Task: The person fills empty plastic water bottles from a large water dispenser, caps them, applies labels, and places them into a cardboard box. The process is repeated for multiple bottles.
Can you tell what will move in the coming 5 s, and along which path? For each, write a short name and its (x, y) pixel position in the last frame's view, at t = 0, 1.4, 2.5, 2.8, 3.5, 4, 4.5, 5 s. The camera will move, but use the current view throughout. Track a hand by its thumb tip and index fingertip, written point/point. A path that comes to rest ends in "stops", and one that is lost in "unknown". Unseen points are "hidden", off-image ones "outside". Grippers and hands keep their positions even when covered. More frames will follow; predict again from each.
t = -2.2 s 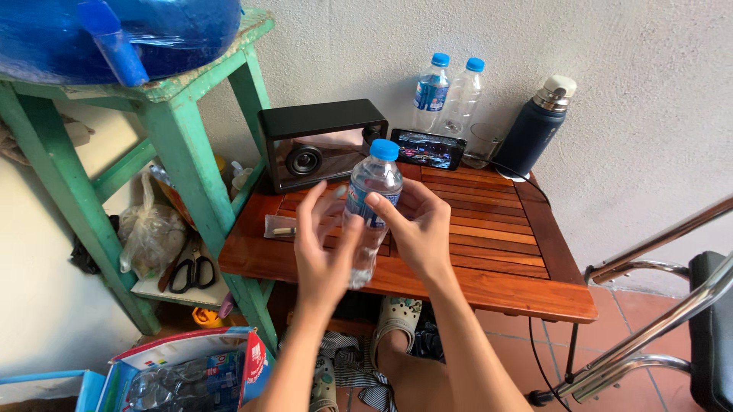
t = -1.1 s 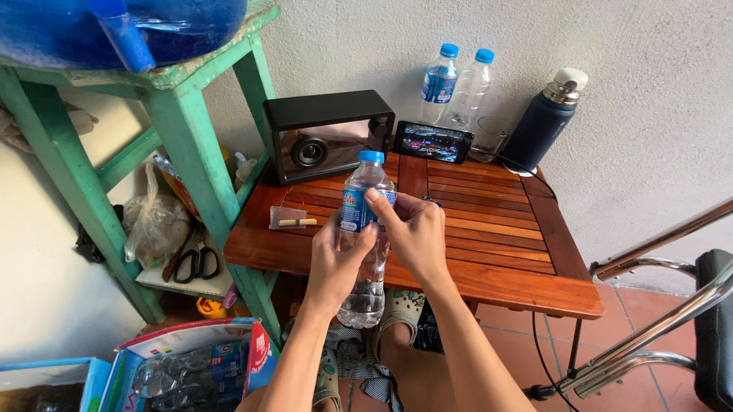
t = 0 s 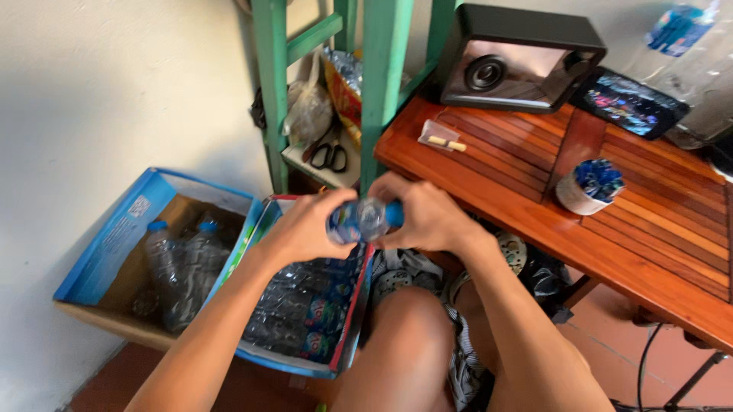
water bottle with blue label: (357, 221) (315, 272) (294, 278) hidden hidden hidden hidden hidden
clear unlabeled plastic bottle: (199, 272) (199, 272) (189, 228) (324, 163) (514, 204) (493, 211) (461, 152) (427, 39)
blue bottle cap: (208, 227) (208, 227) (224, 183) (372, 122) (548, 121) (554, 117) (511, 167) (502, 170)
left hand: (354, 246)/(360, 199) (314, 284)/(326, 262) (218, 240)/(182, 221) (335, 189)/(303, 144) (535, 213)/(499, 189) (480, 188)/(509, 188) (479, 159)/(440, 126) (469, 52)/(403, 13)
right hand: (373, 247)/(370, 196) (343, 276)/(354, 268) (285, 233)/(280, 201) (378, 112)/(388, 110) (550, 114)/(553, 117) (564, 119)/(558, 109) (494, 140)/(492, 132) (439, 125)/(422, 118)

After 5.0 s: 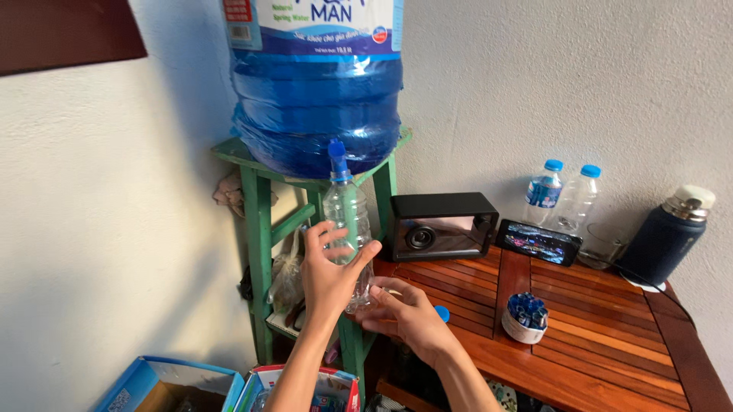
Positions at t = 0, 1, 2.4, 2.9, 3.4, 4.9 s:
left hand: (376, 246)/(335, 226) (343, 135)/(339, 142) (335, 132)/(333, 140) stops
right hand: (374, 289)/(365, 284) (382, 287)/(366, 295) (381, 286)/(377, 295) (375, 292)/(375, 293) (381, 299)/(388, 296) (378, 304)/(387, 297)

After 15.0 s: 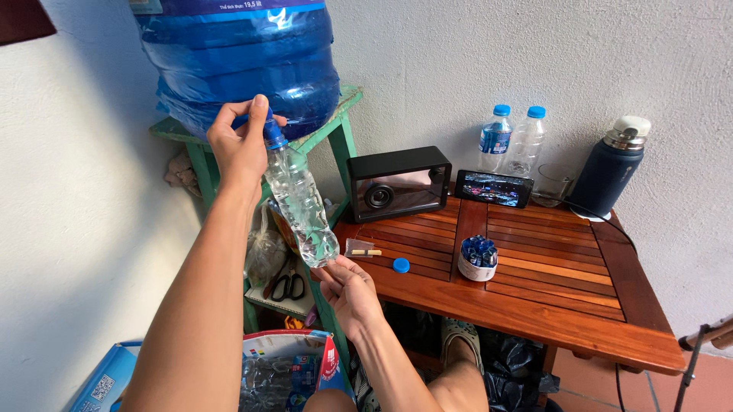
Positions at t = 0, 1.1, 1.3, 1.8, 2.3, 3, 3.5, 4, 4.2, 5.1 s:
clear unlabeled plastic bottle: (301, 206) (299, 204) (299, 205) (299, 205) (298, 206) (293, 206) (292, 206) (294, 205) (294, 205) (319, 218)
left hand: (261, 97)/(264, 107) (264, 92)/(266, 102) (263, 92)/(265, 102) (264, 93)/(264, 102) (264, 92)/(266, 103) (264, 92)/(265, 103) (263, 91)/(265, 103) (262, 89)/(265, 100) (262, 93)/(265, 100) (345, 230)/(304, 195)
right hand: (328, 264)/(330, 256) (325, 261)/(328, 258) (324, 261)/(328, 258) (325, 261)/(328, 257) (323, 262)/(325, 257) (318, 261)/(319, 255) (317, 260)/(319, 255) (317, 258)/(319, 253) (320, 262)/(315, 250) (387, 264)/(388, 254)

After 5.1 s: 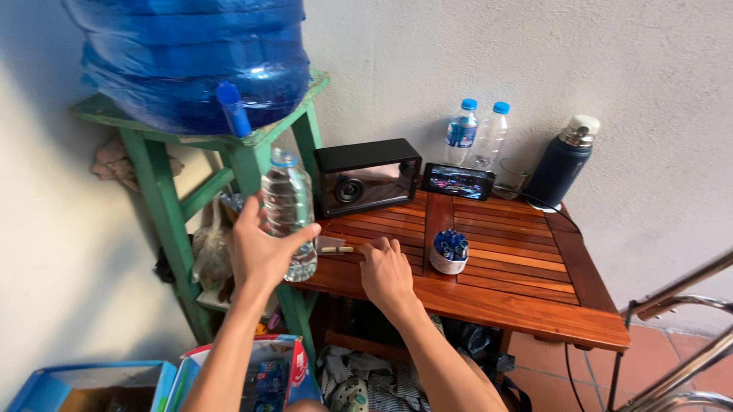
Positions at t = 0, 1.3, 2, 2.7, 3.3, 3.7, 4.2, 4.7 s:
clear unlabeled plastic bottle: (290, 217) (386, 227) (392, 230) (388, 229) (394, 229) stops
blue bottle cap: hidden (390, 178) (403, 182) (395, 183) (404, 185) stops
left hand: (320, 231)/(271, 191) (407, 259)/(380, 238) (410, 262)/(380, 241) (411, 263)/(378, 240) (410, 264)/(378, 241) (414, 263)/(377, 240) (425, 266)/(376, 227) (427, 264)/(373, 225)
right hand: (360, 263)/(360, 252) (395, 185)/(381, 169) (382, 184)/(404, 162) (394, 180)/(386, 164) (386, 185)/(407, 177) (426, 187)/(429, 174) (468, 260)/(468, 245) (480, 240)/(481, 236)

